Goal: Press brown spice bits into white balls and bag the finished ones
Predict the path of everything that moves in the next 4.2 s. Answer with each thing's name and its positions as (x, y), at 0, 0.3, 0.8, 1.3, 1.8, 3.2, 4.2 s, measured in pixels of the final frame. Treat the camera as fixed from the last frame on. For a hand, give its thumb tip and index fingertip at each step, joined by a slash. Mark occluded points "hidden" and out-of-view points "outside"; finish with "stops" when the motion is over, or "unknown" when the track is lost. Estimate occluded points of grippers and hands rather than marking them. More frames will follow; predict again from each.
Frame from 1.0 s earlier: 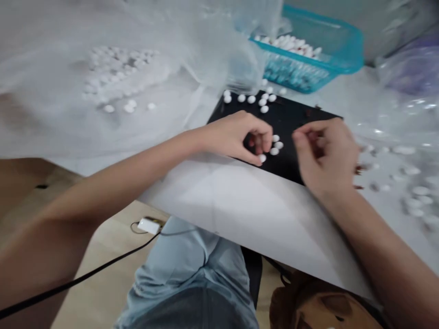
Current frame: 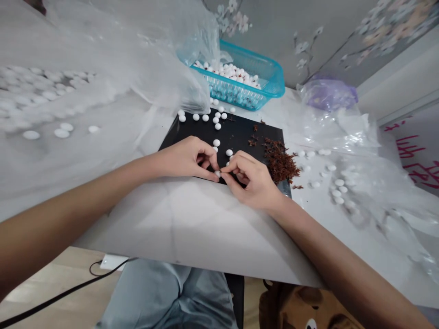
white ball: (217, 174) (217, 174) (217, 173) (217, 173) (217, 171) (226, 168) (226, 168)
brown spice bit: hidden hidden hidden hidden hidden (272, 143) (240, 150)
left hand: (218, 181)/(213, 175) (218, 181)/(212, 175) (218, 180)/(213, 175) (218, 179)/(213, 175) (216, 177)/(210, 172) (215, 150)/(217, 147) (223, 157)/(224, 142)
right hand: (225, 175)/(226, 178) (226, 176)/(225, 180) (226, 177)/(222, 180) (224, 180)/(222, 181) (225, 180)/(218, 180) (277, 147)/(271, 147) (246, 151)/(242, 152)

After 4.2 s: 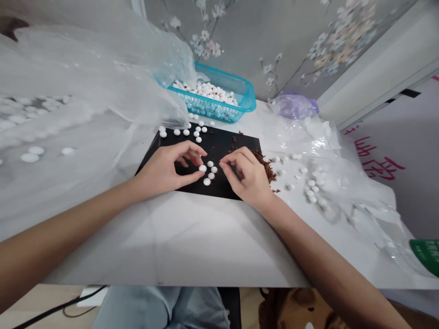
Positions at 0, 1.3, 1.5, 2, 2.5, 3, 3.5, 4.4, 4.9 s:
white ball: (163, 134) (165, 135) (198, 160) (200, 183) (200, 182) (200, 182) (202, 182) (207, 169) (207, 169)
white ball: (177, 133) (177, 133) (177, 133) (177, 133) (177, 133) (177, 133) (177, 133) (177, 139) (177, 142)
brown spice bit: (219, 164) (223, 160) (222, 160) (204, 178) (203, 181) (203, 183) (205, 180) hidden hidden
brown spice bit: hidden hidden hidden hidden hidden hidden hidden (249, 172) (244, 153)
left hand: (204, 172)/(204, 157) (169, 137)/(169, 137) (196, 161)/(196, 148) (201, 187)/(201, 173) (202, 188)/(199, 175) (203, 188)/(199, 175) (204, 185)/(199, 176) (178, 155)/(182, 153) (178, 146)/(182, 146)
right hand: (225, 164)/(221, 165) (229, 162)/(226, 163) (227, 162)/(225, 162) (209, 180)/(206, 181) (209, 184)/(205, 186) (212, 191)/(204, 192) (218, 181)/(210, 182) (248, 174)/(252, 175) (248, 151)/(254, 154)

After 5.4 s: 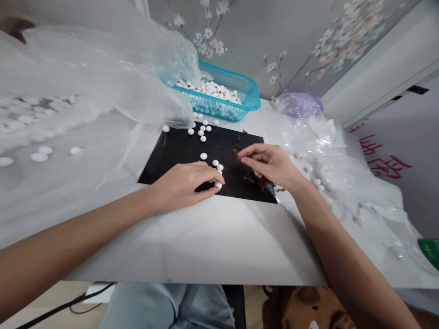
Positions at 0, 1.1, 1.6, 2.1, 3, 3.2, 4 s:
white ball: (218, 186) (214, 186) (212, 183) (212, 185) (210, 187) (210, 187) (211, 180)
brown spice bit: (239, 157) (229, 162) (215, 179) (215, 182) (212, 188) (212, 187) (210, 180)
left hand: (217, 188)/(221, 188) (213, 185)/(213, 184) (210, 184)/(206, 184) (210, 186)/(208, 186) (211, 189)/(207, 188) (210, 189)/(206, 189) (208, 182)/(207, 180)
right hand: (241, 161)/(240, 158) (230, 163)/(232, 163) (219, 181)/(217, 185) (220, 186)/(219, 188) (225, 195)/(214, 196) (223, 194)/(213, 196) (256, 159)/(251, 156)

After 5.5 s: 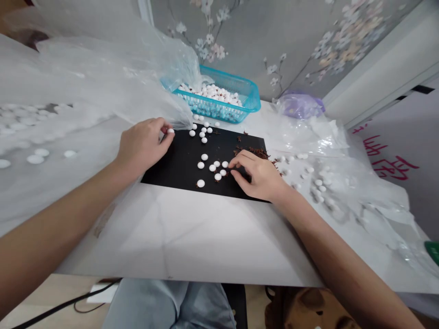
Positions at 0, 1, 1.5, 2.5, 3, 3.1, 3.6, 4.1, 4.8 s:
white ball: (171, 132) (215, 168) (214, 171) (213, 172) (212, 171) (210, 168) (196, 159) (199, 175) (199, 175)
brown spice bit: (230, 169) (222, 171) (219, 172) (217, 173) (216, 173) (214, 172) hidden hidden hidden
left hand: (172, 134)/(170, 133) (216, 174)/(213, 168) (215, 177)/(210, 172) (212, 179)/(209, 172) (212, 179)/(210, 172) (210, 174)/(207, 168) (196, 161)/(195, 159) (200, 162)/(201, 157) (198, 150)/(205, 146)
right hand: (235, 172)/(230, 170) (225, 173)/(226, 177) (221, 175)/(223, 178) (218, 174)/(226, 179) (220, 173)/(227, 178) (230, 162)/(236, 168) (238, 162)/(236, 159) (238, 163)/(234, 162) (236, 163)/(233, 162)

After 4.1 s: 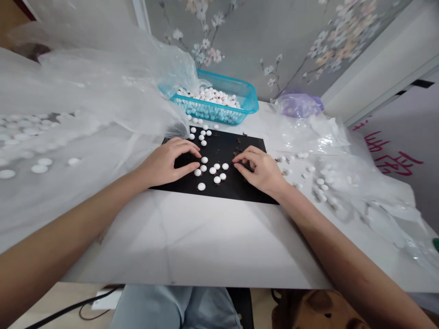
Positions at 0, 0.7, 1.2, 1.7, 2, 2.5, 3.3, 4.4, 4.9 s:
white ball: (204, 143) (201, 149) (199, 150) (218, 166) (218, 167) (217, 169) (217, 171) (198, 156) (197, 159)
brown spice bit: (233, 163) (232, 162) (229, 164) (225, 165) (224, 166) (223, 168) (221, 171) hidden hidden
left hand: (200, 166)/(201, 160) (198, 154)/(205, 149) (198, 152)/(200, 150) (219, 170)/(218, 167) (218, 173)/(217, 169) (217, 175)/(215, 170) (217, 178)/(216, 172) (200, 159)/(197, 157) (201, 156)/(202, 148)
right hand: (239, 165)/(234, 164) (236, 165)/(233, 164) (232, 163)/(231, 165) (229, 162)/(230, 169) (227, 165)/(227, 172) (225, 168)/(227, 174) (223, 171)/(229, 176) (250, 160)/(249, 157) (248, 159)/(246, 160)

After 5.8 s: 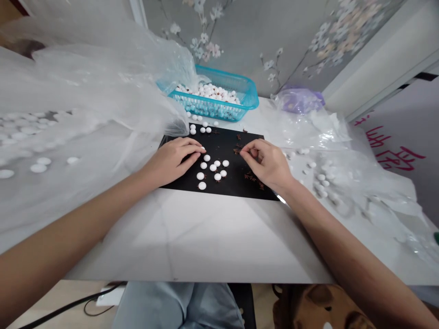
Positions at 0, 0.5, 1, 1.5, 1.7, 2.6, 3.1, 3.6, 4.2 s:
white ball: (202, 151) (199, 149) (195, 150) (198, 151) (205, 149) (220, 163) (220, 165) (220, 166) (221, 169)
brown spice bit: (240, 153) (238, 153) (236, 153) (235, 153) (228, 156) (225, 163) (223, 164) (223, 166) (222, 169)
left hand: (198, 155)/(205, 155) (196, 153)/(197, 154) (198, 153)/(203, 149) (200, 156)/(203, 152) (208, 153)/(207, 147) (218, 167)/(221, 163) (219, 169)/(221, 166) (218, 169)/(220, 167) (217, 172)/(219, 169)
right hand: (244, 153)/(243, 156) (243, 154)/(242, 156) (242, 155)/(241, 158) (237, 155)/(239, 158) (231, 156)/(231, 160) (228, 161)/(226, 165) (227, 164)/(227, 168) (225, 167)/(229, 171) (223, 170)/(232, 175)

